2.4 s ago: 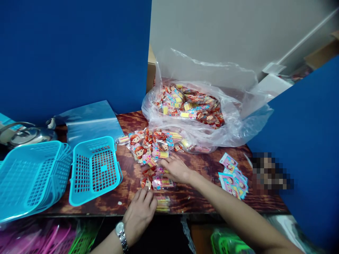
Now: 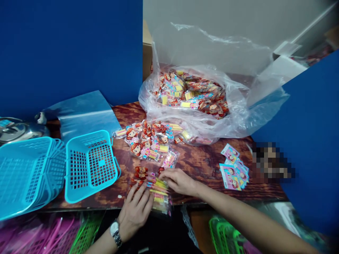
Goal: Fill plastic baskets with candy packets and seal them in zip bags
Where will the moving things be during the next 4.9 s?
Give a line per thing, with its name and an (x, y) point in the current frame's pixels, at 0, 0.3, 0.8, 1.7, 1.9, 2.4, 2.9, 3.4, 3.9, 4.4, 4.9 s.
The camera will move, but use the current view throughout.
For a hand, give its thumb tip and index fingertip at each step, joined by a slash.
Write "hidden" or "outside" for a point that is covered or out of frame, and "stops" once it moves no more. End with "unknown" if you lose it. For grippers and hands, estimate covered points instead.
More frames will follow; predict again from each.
stack of candy packets: (153, 193) (153, 191) (153, 191) (152, 183) (154, 183) (153, 183) (132, 196) (83, 155) (99, 163) (101, 160) (102, 160)
left hand: (149, 203)/(154, 195) (149, 203)/(155, 196) (149, 202)/(154, 196) (148, 190)/(152, 170) (147, 191)/(151, 169) (145, 193)/(149, 179) (129, 206)/(132, 185) (85, 162)/(75, 152) (103, 163)/(101, 154) (100, 160)/(105, 148) (106, 161)/(116, 151)
right hand: (167, 179)/(159, 181) (162, 183)/(160, 182) (162, 180)/(162, 183) (164, 176)/(159, 167) (165, 173)/(159, 166) (163, 167)/(156, 161) (137, 150)/(127, 145) (105, 174)/(106, 174) (103, 180)/(104, 182) (104, 181)/(106, 181) (150, 162)/(144, 160)

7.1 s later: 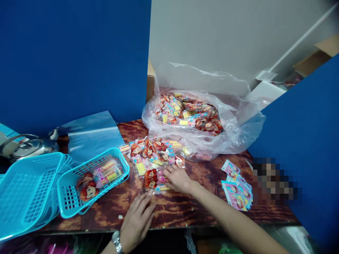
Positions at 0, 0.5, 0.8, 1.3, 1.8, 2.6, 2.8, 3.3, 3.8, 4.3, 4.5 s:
stack of candy packets: (157, 181) (156, 190) (153, 195) (154, 199) (153, 201) (153, 207) (153, 207) (154, 212) stops
left hand: (149, 213)/(156, 204) (149, 208)/(154, 191) (146, 197)/(152, 180) (146, 200)/(152, 194) (143, 203)/(151, 198) (145, 209)/(152, 204) (146, 209)/(152, 205) (146, 214)/(152, 208) (146, 215)/(152, 208) (144, 214)/(152, 205) (146, 213)/(151, 210)
right hand: (167, 183)/(163, 172) (162, 196)/(156, 184) (158, 205)/(152, 186) (158, 206)/(154, 195) (164, 165)/(163, 154) (162, 167)/(166, 166) (163, 180)/(163, 176) (164, 192)/(163, 187) (165, 195)/(163, 187) (168, 196)/(165, 186) (170, 189)/(165, 178)

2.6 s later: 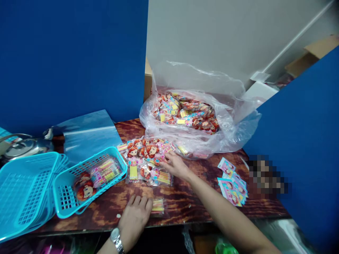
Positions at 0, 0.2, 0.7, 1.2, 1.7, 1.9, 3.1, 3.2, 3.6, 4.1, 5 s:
stack of candy packets: (151, 205) (152, 205) (152, 210) (152, 210) (151, 209) (152, 208) (152, 200) (153, 199) (154, 196) (153, 195) (101, 171)
left hand: (144, 207)/(151, 202) (144, 207)/(150, 203) (145, 212)/(151, 206) (144, 214)/(151, 206) (143, 212)/(150, 203) (145, 211)/(150, 207) (152, 207)/(151, 203) (152, 204)/(153, 198) (151, 202)/(155, 176) (147, 207)/(149, 191) (107, 179)/(107, 173)
right hand: (161, 165)/(164, 165) (161, 178)/(162, 175) (163, 190)/(161, 185) (163, 193)/(161, 185) (166, 194)/(163, 184) (168, 187)/(163, 176) (160, 182)/(154, 177) (164, 176)/(157, 176) (169, 169)/(161, 171) (165, 166)/(159, 168) (127, 186)/(119, 179)

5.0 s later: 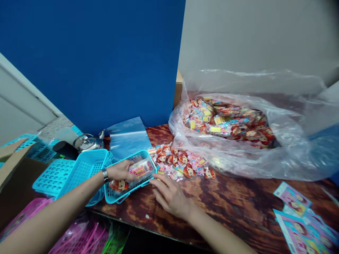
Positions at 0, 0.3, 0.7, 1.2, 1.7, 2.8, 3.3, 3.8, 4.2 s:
stack of candy packets: (136, 171) (135, 172) (134, 178) (135, 178) (135, 176) (136, 175) (135, 176) (131, 175) (131, 175)
left hand: (141, 179)/(140, 173) (141, 181)/(139, 175) (142, 182)/(139, 181) (141, 184)/(138, 172) (142, 182)/(146, 166) (141, 182)/(150, 168) (140, 177)/(148, 164) (158, 198)/(170, 186) (130, 192)/(150, 182)
right hand: (158, 190)/(151, 182) (151, 190)/(144, 183) (151, 190)/(144, 183) (150, 190)/(145, 184) (149, 188)/(143, 182) (174, 170)/(173, 159) (202, 189)/(192, 179) (208, 193)/(203, 185) (198, 172)/(199, 168)

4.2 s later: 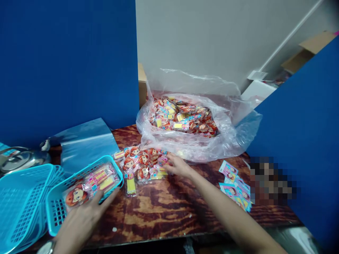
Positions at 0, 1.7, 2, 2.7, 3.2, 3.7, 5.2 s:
stack of candy packets: hidden (152, 161) (153, 155) (152, 173) (151, 177) (148, 183) (146, 193)
left hand: (87, 210)/(114, 190) (81, 172)/(77, 166) (101, 195)/(102, 180) (138, 218)/(144, 206) (143, 208)/(148, 193) (145, 200)/(147, 181) (141, 201)/(146, 183)
right hand: (165, 167)/(165, 164) (160, 160)/(159, 154) (160, 158)/(158, 149) (165, 178)/(162, 170) (160, 184)/(155, 174) (157, 183)/(155, 180) (154, 205)/(158, 177)

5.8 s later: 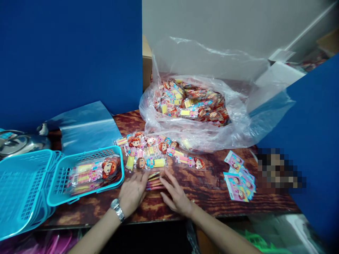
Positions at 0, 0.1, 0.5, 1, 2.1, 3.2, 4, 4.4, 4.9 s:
stack of candy packets: (150, 182) (151, 182) (151, 183) (151, 196) (153, 203) (154, 204) (154, 206) stops
small bunch of candy packets: hidden hidden hidden hidden hidden hidden (128, 143) (145, 163) (159, 167)
left hand: (142, 188)/(149, 171) (142, 189)/(149, 171) (143, 189)/(150, 173) (144, 201)/(149, 192) (144, 204)/(151, 200) (144, 205)/(151, 202) (147, 207)/(150, 203) stops
right hand: (165, 193)/(161, 179) (166, 193)/(161, 181) (167, 196)/(159, 189) (156, 171)/(154, 160) (180, 194)/(177, 191) (169, 170)/(167, 165) (128, 152)/(129, 147) (147, 167)/(147, 161) (166, 177)/(165, 171)

